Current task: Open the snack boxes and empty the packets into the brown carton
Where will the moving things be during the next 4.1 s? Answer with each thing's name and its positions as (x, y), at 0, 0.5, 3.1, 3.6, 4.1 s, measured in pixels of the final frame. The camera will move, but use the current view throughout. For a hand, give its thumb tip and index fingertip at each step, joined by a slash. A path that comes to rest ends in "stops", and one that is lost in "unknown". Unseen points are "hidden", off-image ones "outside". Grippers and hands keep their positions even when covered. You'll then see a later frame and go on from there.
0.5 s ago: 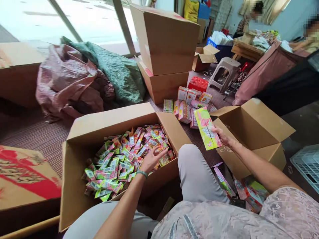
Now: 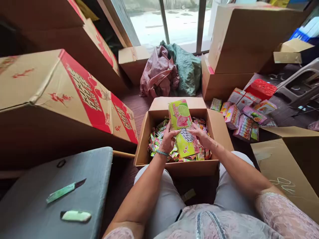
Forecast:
green snack box: (183, 128) (181, 128) (169, 112) (185, 111) (195, 111)
left hand: (181, 129)/(178, 115) (179, 130)/(177, 117) (159, 120)/(161, 125) (152, 118)/(164, 116) (160, 113)/(173, 112)
right hand: (187, 128)/(182, 121) (182, 134)/(183, 124) (198, 115)/(187, 120) (200, 116)/(206, 98) (215, 113)/(219, 95)

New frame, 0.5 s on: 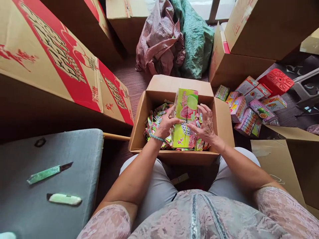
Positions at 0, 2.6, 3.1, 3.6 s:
green snack box: (185, 119) (173, 97) (193, 100) (206, 101)
left hand: (182, 121)/(181, 104) (158, 105)/(162, 111) (151, 102)/(165, 101) (161, 97)/(177, 98)
right hand: (185, 126)/(187, 114) (209, 107)/(193, 109) (213, 109)/(221, 86) (234, 109)/(239, 84)

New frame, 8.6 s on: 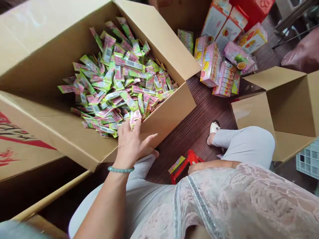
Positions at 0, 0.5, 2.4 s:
pink and yellow snack box: (211, 64) (211, 64) outside
open brown carton of packets: (102, 83) (90, 97) (95, 106)
low red plastic stool: hidden (179, 161) (188, 151)
left hand: (153, 133)/(141, 116) (160, 123)/(150, 114) (143, 90)/(145, 89)

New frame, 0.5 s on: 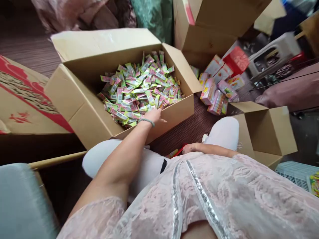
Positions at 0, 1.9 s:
pink and yellow snack box: (208, 91) (211, 57)
open brown carton of packets: (127, 90) (135, 93)
low red plastic stool: (179, 151) (189, 142)
left hand: (168, 120)/(161, 113) (169, 92)/(166, 92)
right hand: (177, 150)/(180, 146) (226, 65)/(219, 61)

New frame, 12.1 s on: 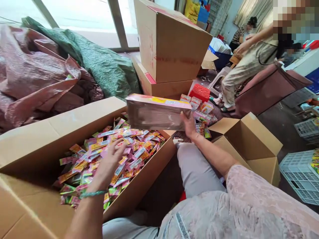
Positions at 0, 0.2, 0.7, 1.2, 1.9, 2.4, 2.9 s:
pink and yellow snack box: (159, 113) (194, 125) hidden hidden hidden hidden hidden
pink and yellow snack box: (200, 129) (200, 129) (200, 129) (200, 129) (197, 124) (171, 113) (98, 149)
open brown carton of packets: (92, 166) (98, 163) (105, 158) (106, 153) (102, 161) (105, 166) (105, 166)
left hand: (127, 144)/(127, 138) (156, 157)/(149, 149) (152, 162)/(148, 162) (149, 165)/(146, 167) (149, 164)/(146, 170) (147, 143)/(142, 133) (115, 151)/(108, 136)
right hand: (179, 112)/(181, 109) (202, 125)/(209, 118) (213, 178)/(216, 175) unknown

